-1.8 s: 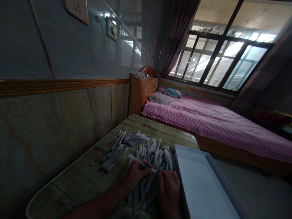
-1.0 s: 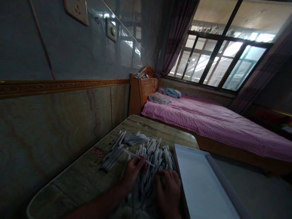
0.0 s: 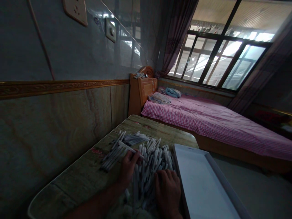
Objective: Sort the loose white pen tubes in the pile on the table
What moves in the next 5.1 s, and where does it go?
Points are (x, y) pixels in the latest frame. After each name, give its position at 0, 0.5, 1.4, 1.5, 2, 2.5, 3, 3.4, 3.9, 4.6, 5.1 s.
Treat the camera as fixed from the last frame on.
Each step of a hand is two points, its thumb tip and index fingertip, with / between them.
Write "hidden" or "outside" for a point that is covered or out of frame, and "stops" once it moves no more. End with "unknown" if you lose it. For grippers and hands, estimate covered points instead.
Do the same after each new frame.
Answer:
white pen tube: (131, 150) (137, 150) (142, 163) hidden hidden hidden hidden hidden hidden hidden hidden
white pen tube: hidden hidden hidden hidden hidden hidden (149, 172) (149, 173) (147, 171) (144, 163) (143, 163)
left hand: (140, 151)/(139, 154) (142, 157)/(142, 152) (146, 165)/(150, 160) (139, 157)/(142, 156) (122, 155)/(122, 151) (127, 151)/(128, 152) (146, 169)/(147, 171) (148, 173)/(146, 173) (146, 170)/(145, 173) (144, 161)/(142, 159) (145, 161)/(142, 160)
right hand: (158, 173)/(157, 179) (163, 177)/(162, 183) (159, 176)/(158, 186) (158, 176)/(158, 186) (158, 175)/(158, 186) (158, 174)/(158, 185) (156, 176)/(151, 173) (156, 177)/(152, 177) (156, 177)/(153, 169) (154, 176)/(151, 181) (155, 174)/(152, 174)

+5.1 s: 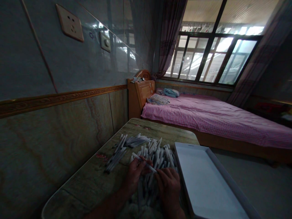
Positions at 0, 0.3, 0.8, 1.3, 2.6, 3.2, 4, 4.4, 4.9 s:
white pen tube: (145, 163) (144, 163) (144, 162) (144, 162) (144, 162) (144, 162) (142, 159) (138, 157) (139, 157)
left hand: (146, 160)/(144, 160) (146, 159)/(143, 161) (144, 158)/(142, 159) (145, 159)/(142, 160) (145, 159)/(143, 160) (145, 159)/(143, 160) (142, 156)/(140, 158) stops
right hand: (157, 172)/(155, 173) (155, 174)/(153, 173) (158, 171)/(156, 177) (160, 170)/(157, 177) (159, 171)/(157, 169) (160, 170)/(157, 174) (160, 171)/(158, 171) (154, 178)/(151, 175) (152, 180)/(149, 178)

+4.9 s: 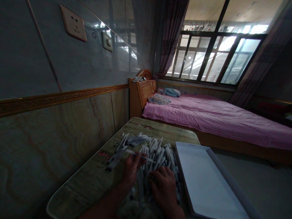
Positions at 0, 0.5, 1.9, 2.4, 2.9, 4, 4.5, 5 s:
white pen tube: (140, 156) (145, 160) (136, 153) (145, 159) (150, 162) (151, 165) stops
left hand: (142, 153)/(139, 155) (146, 156)/(143, 158) (140, 151)/(138, 153) (144, 156)/(144, 156) (144, 155)/(144, 155) (144, 155)/(143, 161) (143, 155)/(146, 159) (145, 155)/(147, 160)
right hand: (152, 179)/(150, 176) (159, 170)/(156, 169) (160, 172)/(161, 181) (159, 170)/(159, 167) (160, 171)/(160, 179) (161, 171)/(160, 179) (159, 174)/(154, 171) (157, 173)/(154, 173)

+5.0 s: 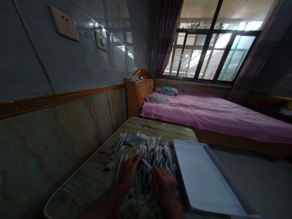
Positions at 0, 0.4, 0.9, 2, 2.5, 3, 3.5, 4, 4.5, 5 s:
white pen tube: (146, 163) (146, 164) (146, 164) (143, 163) (142, 182) (140, 175) hidden hidden hidden hidden
large pile of white pen tubes: (153, 158) (153, 158) (153, 158) (153, 158) (153, 158) (153, 158) (149, 168) (150, 166) (150, 166) (152, 164)
left hand: (142, 154)/(144, 159) (141, 154)/(143, 158) (141, 154)/(144, 158) (140, 152)/(142, 157) (141, 168)/(146, 174) (141, 159)/(142, 164) (133, 151)/(133, 153) (135, 158)/(138, 152) (139, 163)/(139, 156) (142, 168)/(140, 158)
right hand: (155, 171)/(152, 171) (155, 171)/(151, 169) (155, 171)/(152, 168) (151, 174)/(148, 176) (146, 191)/(153, 212) (138, 179)/(134, 187) (164, 173)/(164, 169) (167, 170)/(167, 160) (165, 172)/(163, 164) (162, 176)/(159, 168)

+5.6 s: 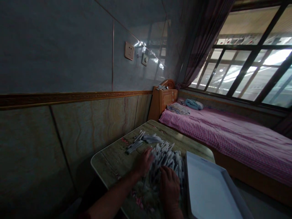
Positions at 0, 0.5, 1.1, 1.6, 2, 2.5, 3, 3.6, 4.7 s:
large pile of white pen tubes: (164, 161) (160, 163) (161, 161) (160, 157) (164, 160) (166, 158) (165, 153) (163, 156) (163, 156)
shallow white tray: (213, 188) (213, 188) (213, 188) (213, 188) (210, 183) (209, 181) (204, 170) stops
left hand: (151, 155)/(153, 149) (137, 149)/(139, 146) (152, 158)/(153, 152) (154, 170)/(158, 156) (159, 184)/(159, 158) (162, 180)/(163, 157) (158, 156)/(160, 148) (154, 142)/(156, 135) (155, 145)/(160, 142)
right hand: (164, 176)/(159, 168) (165, 176)/(162, 169) (168, 171)/(172, 164) (166, 165)/(165, 157) (185, 174)/(189, 169) (183, 172)/(181, 163) (164, 172)/(165, 162) (165, 173)/(164, 164) (165, 174)/(162, 168)

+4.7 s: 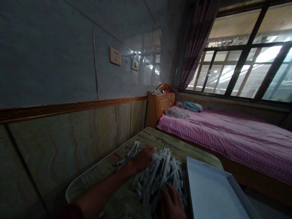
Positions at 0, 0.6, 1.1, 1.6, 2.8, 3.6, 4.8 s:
small bunch of white pen tubes: (148, 158) (137, 186) (136, 190) (132, 184) (132, 184) (132, 184) hidden
bunch of white and gray pen tubes: (130, 154) (130, 154) (130, 154) (129, 156) (130, 160) stops
left hand: (151, 159)/(157, 156) (132, 190)/(140, 181) (127, 212)/(137, 177) (139, 140)/(138, 137) (134, 150)/(135, 145) (120, 189)/(125, 189) (151, 199)/(153, 199)
right hand: (166, 199)/(161, 190) (166, 201)/(162, 191) (166, 201)/(162, 193) (167, 201)/(162, 192) (168, 205)/(166, 193) (168, 205)/(166, 194) (168, 204)/(165, 210)

